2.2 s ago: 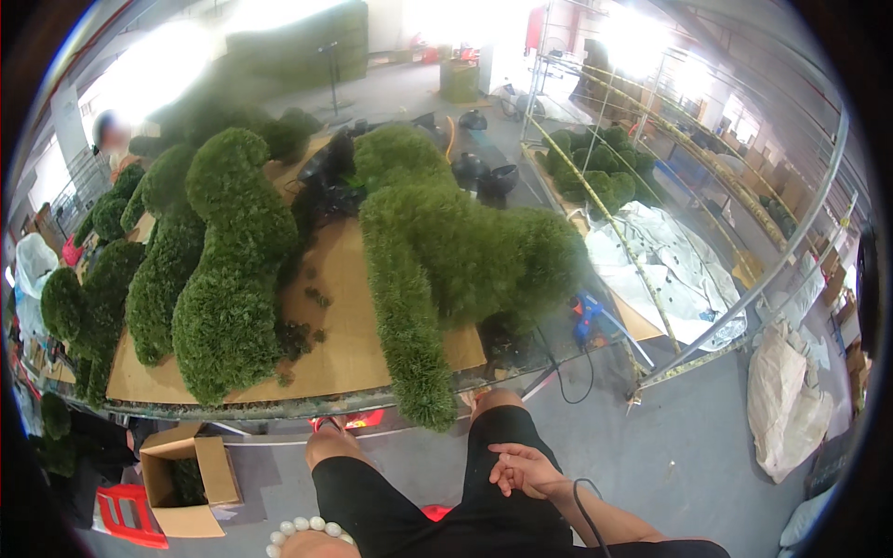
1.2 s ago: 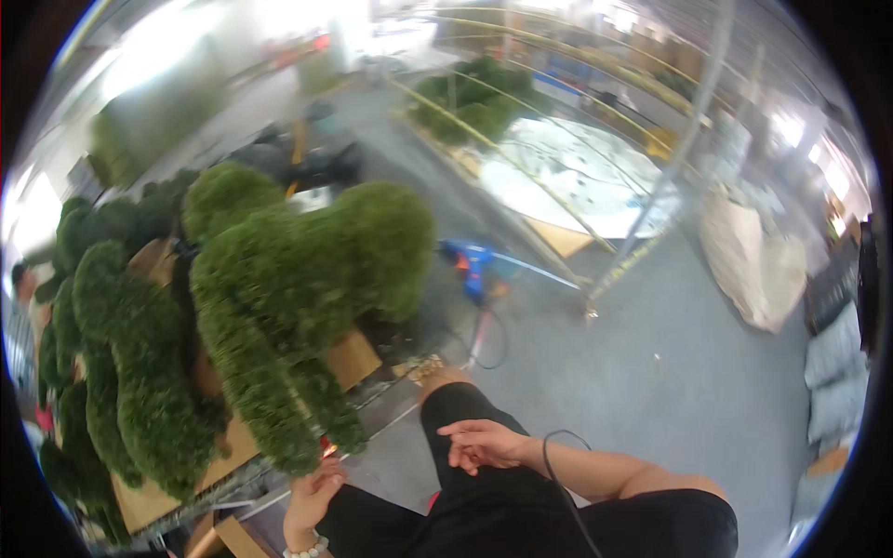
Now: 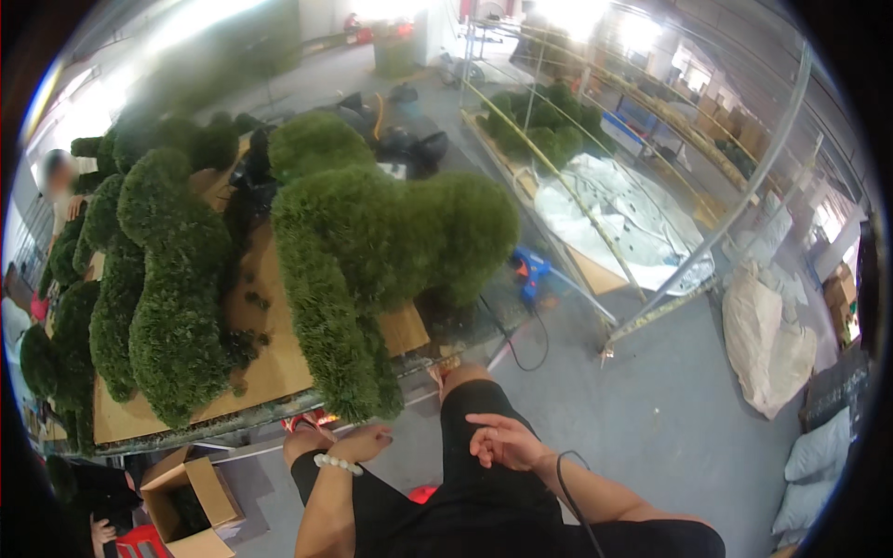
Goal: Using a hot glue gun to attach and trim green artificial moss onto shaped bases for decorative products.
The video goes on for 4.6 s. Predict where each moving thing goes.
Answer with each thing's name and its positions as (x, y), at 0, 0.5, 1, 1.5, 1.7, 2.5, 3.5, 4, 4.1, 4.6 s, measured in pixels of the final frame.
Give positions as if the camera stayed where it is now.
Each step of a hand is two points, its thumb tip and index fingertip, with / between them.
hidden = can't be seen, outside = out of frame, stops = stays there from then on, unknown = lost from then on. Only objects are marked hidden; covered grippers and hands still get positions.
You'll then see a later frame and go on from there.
left hand: (388, 444)/(387, 433) (393, 441)/(388, 431) (360, 443)/(346, 423) (340, 475)/(321, 452) (305, 423)/(285, 407) (308, 277)/(291, 263) (265, 253)/(242, 239) (282, 264)/(269, 264) (300, 276)/(291, 273) (290, 292)/(279, 284)
right hand: (490, 434)/(467, 421) (486, 434)/(463, 421) (488, 425)/(468, 415) (484, 420)/(464, 415) (485, 421)/(465, 414) (497, 413)/(472, 411) (492, 413)/(468, 411) (492, 412)/(465, 410) (490, 413)/(464, 411) (479, 416)/(455, 413)

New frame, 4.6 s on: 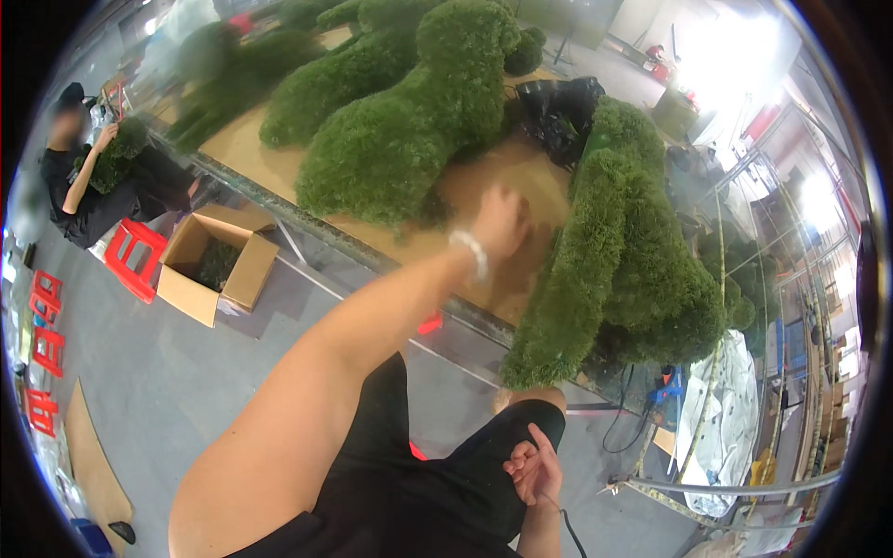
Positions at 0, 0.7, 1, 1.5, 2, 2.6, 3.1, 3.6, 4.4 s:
bunch of loose green moss scraps: (434, 211) (434, 211) (440, 207) (518, 233) (516, 230) (537, 239) (518, 235) stops
left hand: (524, 221)/(521, 206) (449, 270)/(423, 229) (471, 247)/(451, 201) (520, 218)/(507, 206) (492, 188)/(473, 170) (521, 221)/(519, 188) (465, 263)/(470, 222) (410, 339)/(421, 324) (418, 365)/(437, 352)
right hand: (548, 448)/(531, 427) (552, 445)/(533, 428) (552, 445)/(533, 428) (556, 450)/(536, 430) (559, 449)/(537, 430) (560, 448)/(537, 429) (521, 474)/(518, 445) (527, 555)/(509, 548) (597, 525)/(582, 526)

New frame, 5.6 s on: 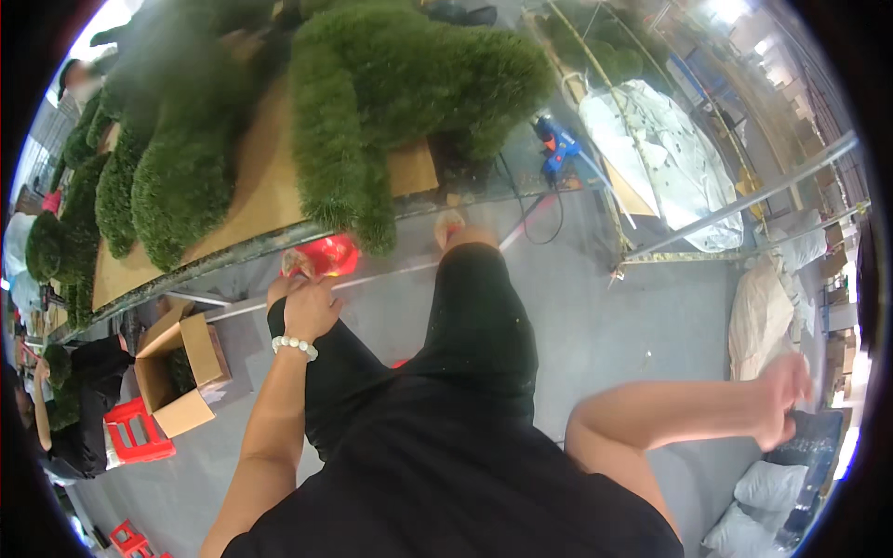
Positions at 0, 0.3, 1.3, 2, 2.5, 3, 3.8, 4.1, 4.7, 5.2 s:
blue hot glue gun: (560, 145) (560, 145) (570, 151) (589, 118) (582, 124) stops
left hand: (337, 305)/(334, 286) (358, 301)/(351, 288) (347, 303)/(340, 292) (337, 306)/(330, 295) (339, 297)/(328, 290) (347, 298)/(335, 293) (387, 347)/(379, 323) (393, 325)/(387, 310) (432, 269)/(420, 252) (471, 235)/(470, 237)

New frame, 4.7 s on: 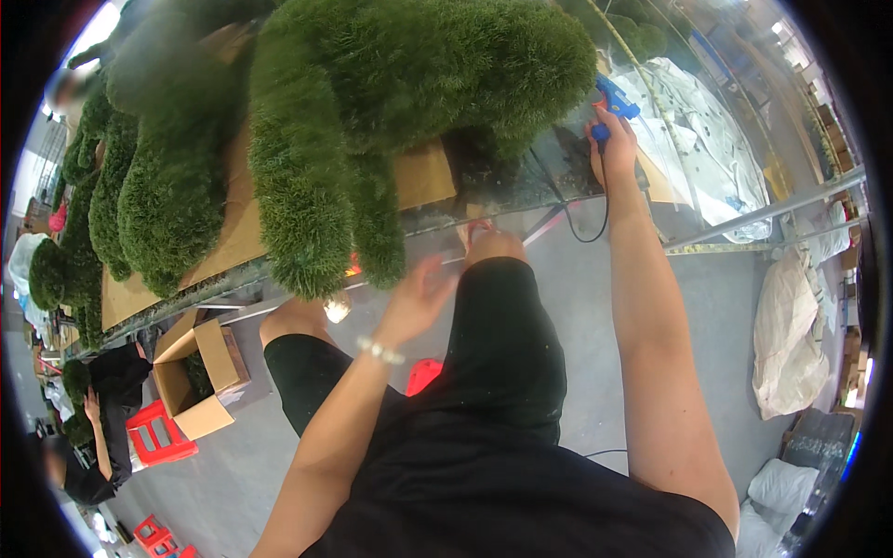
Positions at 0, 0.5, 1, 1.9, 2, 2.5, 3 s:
blue hot glue gun: (611, 106) (607, 104) (607, 118) (578, 97) (597, 118) (559, 137) (559, 137)
left hand: (449, 283)/(436, 261) (492, 237)/(491, 237) (516, 230)/(512, 232) (343, 287)/(344, 289) (344, 291)/(338, 294) (393, 299)/(394, 283) (398, 303)/(401, 295)
right hand: (599, 111)/(601, 107) (592, 130)/(593, 112) (614, 111)/(605, 105) (588, 93)/(577, 89) (594, 105)/(585, 101) (588, 151)/(601, 162) (612, 483)/(624, 475)

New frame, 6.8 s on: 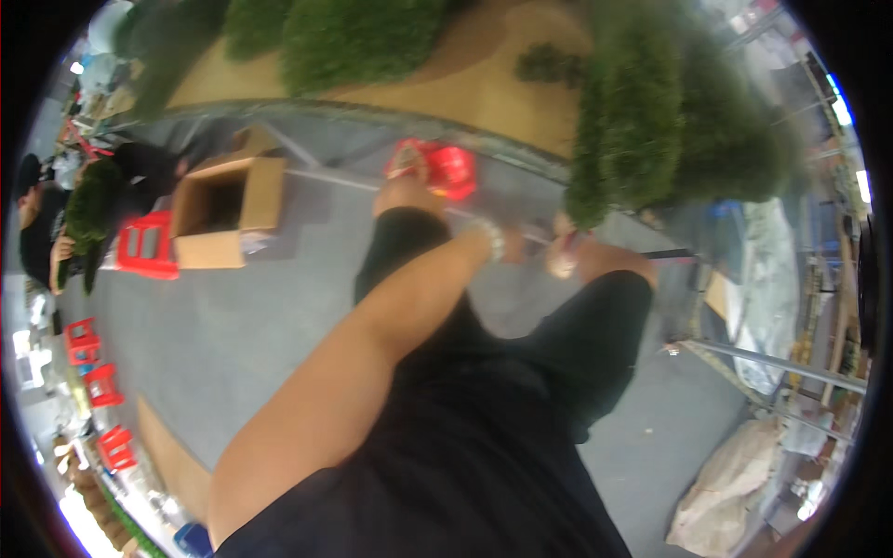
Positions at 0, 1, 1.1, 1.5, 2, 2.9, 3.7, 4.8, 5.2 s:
left hand: (516, 265)/(512, 252) (511, 259)/(513, 241) (511, 254)/(515, 236) (489, 254)/(492, 238) (488, 265)/(491, 246) (492, 262)/(496, 245) (490, 263)/(494, 247) (510, 104)/(519, 92) (515, 101)/(511, 88)

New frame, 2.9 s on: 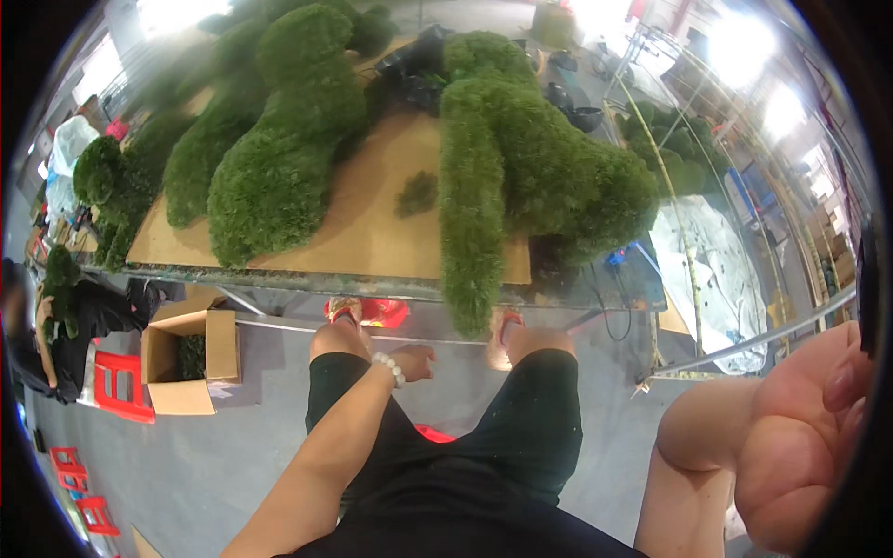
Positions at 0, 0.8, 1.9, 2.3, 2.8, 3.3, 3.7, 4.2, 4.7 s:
bunch of loose green moss scraps: (417, 194) (417, 194) (417, 194) (417, 194) (417, 194) (417, 194) (417, 194) (445, 189) (366, 191)
left hand: (429, 380)/(430, 363) (427, 381)/(428, 365) (389, 250)/(394, 237) (388, 249)/(384, 237) (352, 300)/(343, 285) (275, 328)/(271, 317) (349, 273)/(327, 227) (453, 204)/(451, 171) (387, 197)/(379, 183)

